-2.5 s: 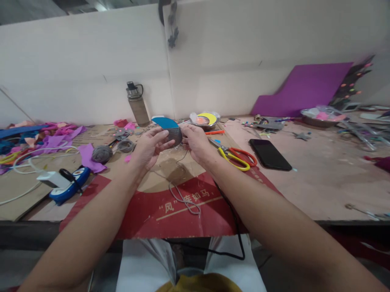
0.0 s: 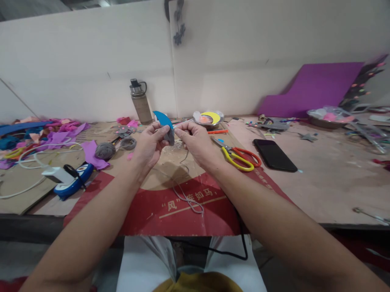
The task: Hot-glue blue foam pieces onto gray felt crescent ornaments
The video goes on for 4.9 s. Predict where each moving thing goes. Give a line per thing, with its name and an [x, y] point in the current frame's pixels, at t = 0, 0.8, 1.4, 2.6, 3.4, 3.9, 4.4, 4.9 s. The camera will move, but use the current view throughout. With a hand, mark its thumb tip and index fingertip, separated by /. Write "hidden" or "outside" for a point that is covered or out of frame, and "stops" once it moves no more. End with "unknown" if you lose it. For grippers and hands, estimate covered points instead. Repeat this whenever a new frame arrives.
gray felt crescent with blue foam and string: [167, 127] [167, 128] [167, 128] [168, 126] [171, 127] [175, 125] [176, 128] [172, 123]
left hand: [170, 126]/[165, 126] [171, 127]/[168, 129] [170, 128]/[167, 128] [169, 127]/[165, 126] [173, 126]/[168, 129] [179, 133]/[173, 127] [180, 132]/[173, 128] [179, 134]/[170, 127]

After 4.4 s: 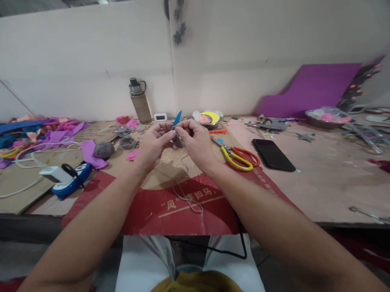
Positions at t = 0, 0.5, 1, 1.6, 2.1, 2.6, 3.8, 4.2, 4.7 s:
gray felt crescent with blue foam and string: [176, 127] [172, 122] [174, 123] [172, 121] [170, 121] [172, 122] [171, 122] [165, 120] [152, 116]
left hand: [179, 131]/[173, 128] [178, 133]/[170, 126] [179, 133]/[171, 127] [177, 133]/[170, 125] [177, 133]/[170, 125] [178, 133]/[171, 126] [176, 132]/[169, 126] [170, 128]/[163, 122] [157, 120]/[152, 113]
right hand: [177, 127]/[177, 131] [177, 130]/[177, 132] [178, 129]/[177, 132] [176, 128]/[177, 131] [177, 125]/[179, 129] [175, 130]/[182, 132] [175, 129]/[175, 130] [173, 134]/[166, 130] [193, 136]/[198, 139]

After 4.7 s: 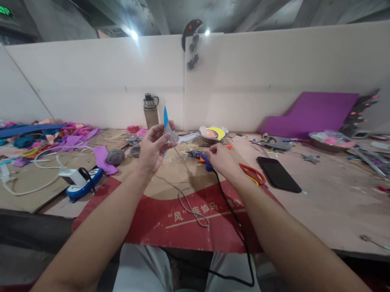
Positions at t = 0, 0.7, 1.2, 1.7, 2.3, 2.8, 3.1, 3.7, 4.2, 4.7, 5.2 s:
gray felt crescent with blue foam and string: [168, 130] [168, 128] [170, 129] [170, 129] [163, 126] stops
blue hot glue gun: [203, 157] [214, 129] [202, 128] [199, 131] [200, 133] stops
right hand: [202, 149]/[206, 152] [212, 146]/[212, 139] [201, 148]/[203, 133] [200, 149]/[202, 126] [202, 151]/[202, 131] [201, 153]/[200, 132] stops

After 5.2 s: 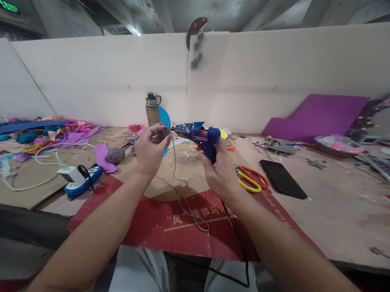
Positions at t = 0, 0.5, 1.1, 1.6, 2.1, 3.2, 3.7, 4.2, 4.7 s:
gray felt crescent with blue foam and string: [165, 126] [164, 126] [170, 128] [171, 129] [171, 127] [180, 135] [182, 135] [185, 135] [186, 137]
blue hot glue gun: [200, 135] [201, 135] [204, 132] [204, 132] [208, 143] hidden hidden hidden hidden
left hand: [170, 135]/[164, 128] [169, 136]/[163, 128] [174, 132]/[169, 128] [174, 134]/[170, 128] [175, 139]/[170, 130] [181, 146]/[179, 138] [183, 146]/[181, 138] [185, 146]/[184, 139] [186, 150]/[187, 139]
right hand: [203, 154]/[203, 135] [203, 155]/[203, 134] [204, 152]/[207, 131] [203, 151]/[205, 132] [203, 154]/[208, 150] [189, 138]/[189, 143] [187, 140]/[189, 144] [188, 143]/[193, 145] [191, 143]/[196, 145]

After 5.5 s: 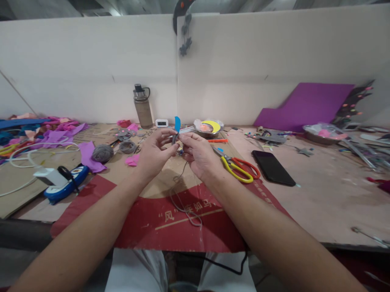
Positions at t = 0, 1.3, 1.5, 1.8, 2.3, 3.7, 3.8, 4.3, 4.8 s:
gray felt crescent with blue foam and string: [176, 131] [177, 135] [179, 134] [178, 134] [180, 135] [178, 136] [169, 132] [145, 120] [150, 124]
left hand: [180, 146]/[175, 135] [172, 137]/[168, 137] [173, 136]/[168, 138] [172, 134]/[169, 137] [173, 133]/[170, 137] [172, 133]/[169, 138] [163, 130]/[162, 133] [139, 121]/[139, 126] [145, 124]/[143, 128]
right hand: [178, 135]/[182, 138] [175, 139]/[174, 143] [174, 139]/[173, 142] [175, 140]/[173, 141] [179, 136]/[181, 139] [176, 138]/[180, 141] [174, 142]/[173, 146] [185, 141]/[185, 150] [196, 154]/[199, 155]

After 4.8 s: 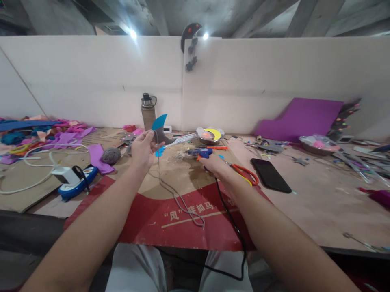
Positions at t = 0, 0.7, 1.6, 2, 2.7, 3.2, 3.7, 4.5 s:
gray felt crescent with blue foam and string: [158, 130] [167, 132] stops
blue hot glue gun: [201, 154] [190, 138] stops
left hand: [155, 130]/[152, 133] [164, 133]/[161, 136] stops
right hand: [198, 158]/[202, 160] [188, 154]/[186, 149] [187, 154]/[187, 150] [184, 156]/[184, 151] [186, 155]/[186, 150] [184, 156]/[184, 155] [187, 154]/[189, 150] [185, 155]/[186, 153]

